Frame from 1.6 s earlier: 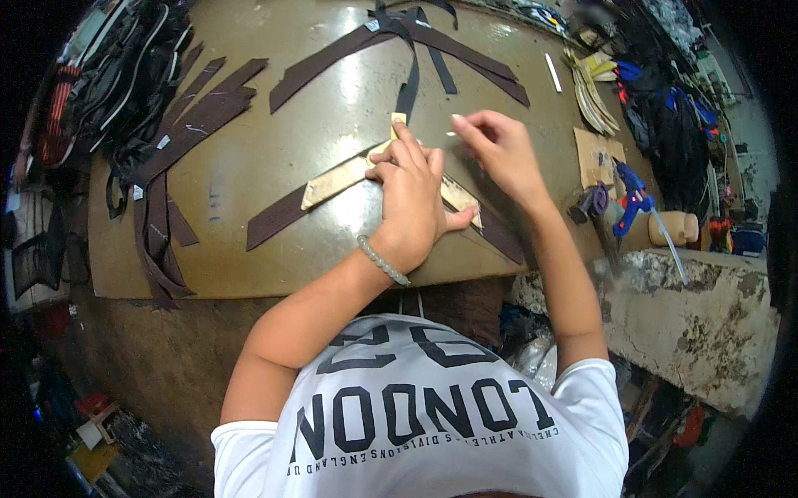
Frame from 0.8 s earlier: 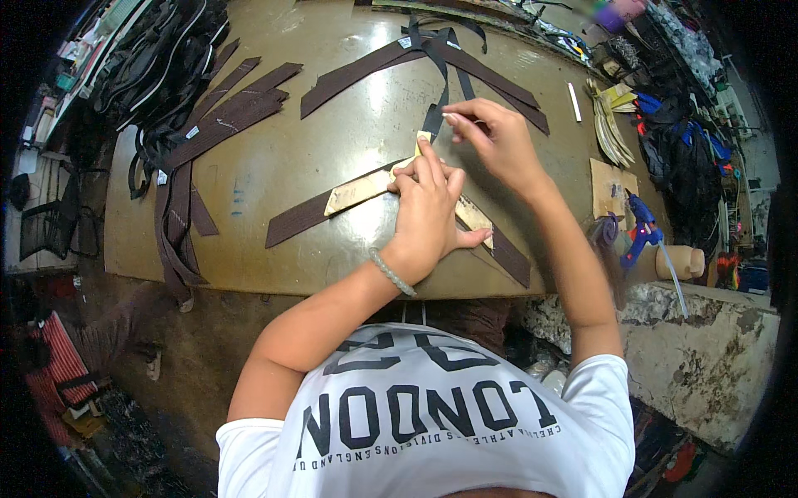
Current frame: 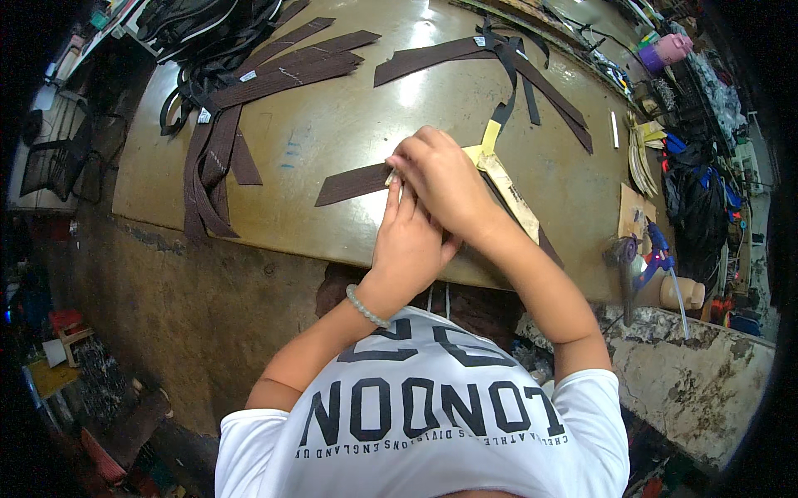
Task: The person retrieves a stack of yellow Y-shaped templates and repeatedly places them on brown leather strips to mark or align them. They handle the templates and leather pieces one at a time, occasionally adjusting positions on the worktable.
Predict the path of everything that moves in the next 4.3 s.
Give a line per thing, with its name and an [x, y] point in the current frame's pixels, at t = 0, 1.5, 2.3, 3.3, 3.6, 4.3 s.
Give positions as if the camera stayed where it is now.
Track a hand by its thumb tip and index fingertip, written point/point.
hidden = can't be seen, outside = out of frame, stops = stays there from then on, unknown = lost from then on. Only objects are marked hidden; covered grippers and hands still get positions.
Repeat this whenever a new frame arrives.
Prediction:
yellow Y-shaped template: [484, 156] [521, 117] [503, 158] [534, 171] [524, 191] [490, 168]
brown Y-shaped strap with black tail: [484, 164] [470, 161] [487, 181] [251, 85] stops
brown Y-shaped strap with black tail: [496, 45] [496, 45] [496, 45] [496, 45] [500, 45] [496, 157]
small white marking chalk: [391, 172] [511, 168] [542, 156] [562, 203] [556, 222] [513, 201]
left hand: [460, 232]/[443, 181] [464, 142]/[459, 116] [491, 188]/[477, 169] [415, 35]/[411, 20] [477, 50]/[482, 28] [445, 183]/[455, 163]
right hand: [401, 158]/[411, 155] [480, 172]/[506, 161] [521, 164]/[536, 152] [548, 209]/[562, 192] [542, 224]/[553, 209] [497, 207]/[512, 194]

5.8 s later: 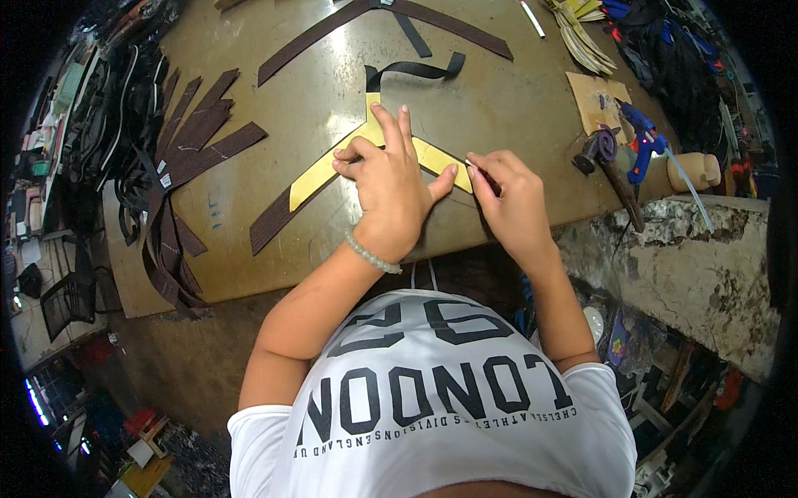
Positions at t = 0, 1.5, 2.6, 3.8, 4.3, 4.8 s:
yellow Y-shaped template: [375, 131] [384, 131] [381, 128] [439, 105] [410, 103] [375, 149]
brown Y-shaped strap with black tail: [375, 134] [387, 133] [385, 137] [147, 168] [149, 195] [149, 195]
brown Y-shaped strap with black tail: [379, 4] [379, 4] [379, 4] [379, 4] outside [391, 36]
small white marking chalk: [469, 162] [368, 92] hidden hidden [479, 126] hidden
left hand: [446, 171]/[393, 111] [450, 173]/[390, 118] [408, 213]/[359, 163] [150, 174]/[139, 161] [361, 20]/[355, 3] [381, 53]/[374, 38]
right hand: [475, 170]/[473, 158] [377, 92]/[378, 87] [316, 204]/[310, 192] [440, 96]/[424, 121] [451, 130]/[469, 115] [397, 167]/[406, 156]

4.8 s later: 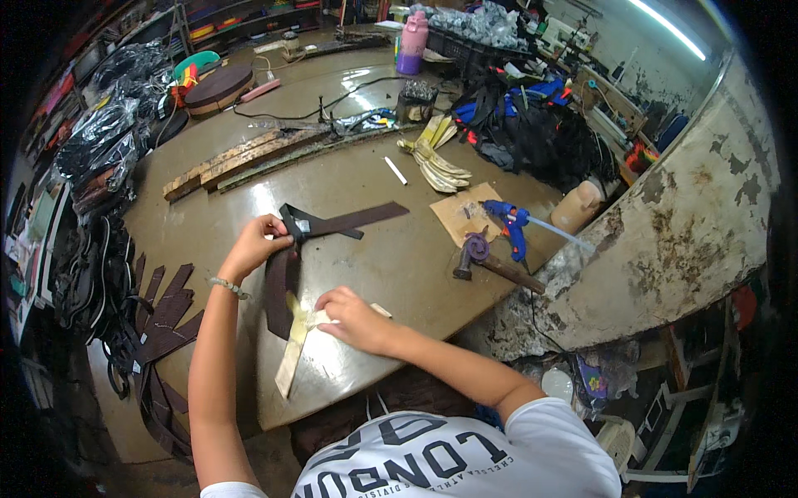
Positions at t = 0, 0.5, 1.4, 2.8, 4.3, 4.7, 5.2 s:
yellow Y-shaped template: [303, 320] [323, 370] [300, 317] [291, 314] [305, 304] stops
brown Y-shaped strap with black tail: [294, 227] [282, 296] [287, 316] [288, 318] [295, 312] [288, 324] [286, 326]
small white marking chalk: hidden hidden [317, 322] [373, 313] [286, 288] [278, 293] hidden
left hand: [291, 241]/[284, 229] [277, 320]/[279, 258] [286, 351]/[281, 333] [363, 330]/[292, 312] [367, 333]/[305, 309] [333, 349]/[293, 330] [333, 379]/[294, 357]
right hand: [323, 330]/[327, 319] [356, 366]/[346, 362] [319, 334]/[323, 325] [381, 318]/[378, 309] [300, 284]/[288, 279] [286, 295]/[288, 288] [268, 365]/[257, 358]

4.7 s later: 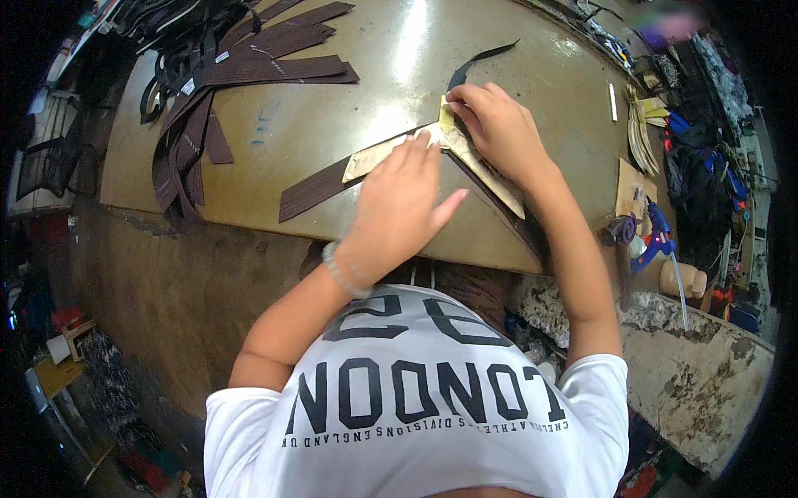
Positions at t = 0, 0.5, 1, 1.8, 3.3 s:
yellow Y-shaped template: [445, 133] [452, 128] [429, 139] [449, 126] [558, 132]
brown Y-shaped strap with black tail: [444, 138] [445, 138] [423, 142] [443, 138] [215, 75]
left hand: [461, 199]/[433, 147] [431, 228]/[411, 175] [426, 223]/[405, 170] [424, 210]/[402, 159] [224, 108]/[196, 98]
right hand: [455, 108]/[459, 103] [377, 164]/[369, 147] [422, 138]/[416, 129] [492, 104]/[488, 96] [450, 141]/[448, 100]

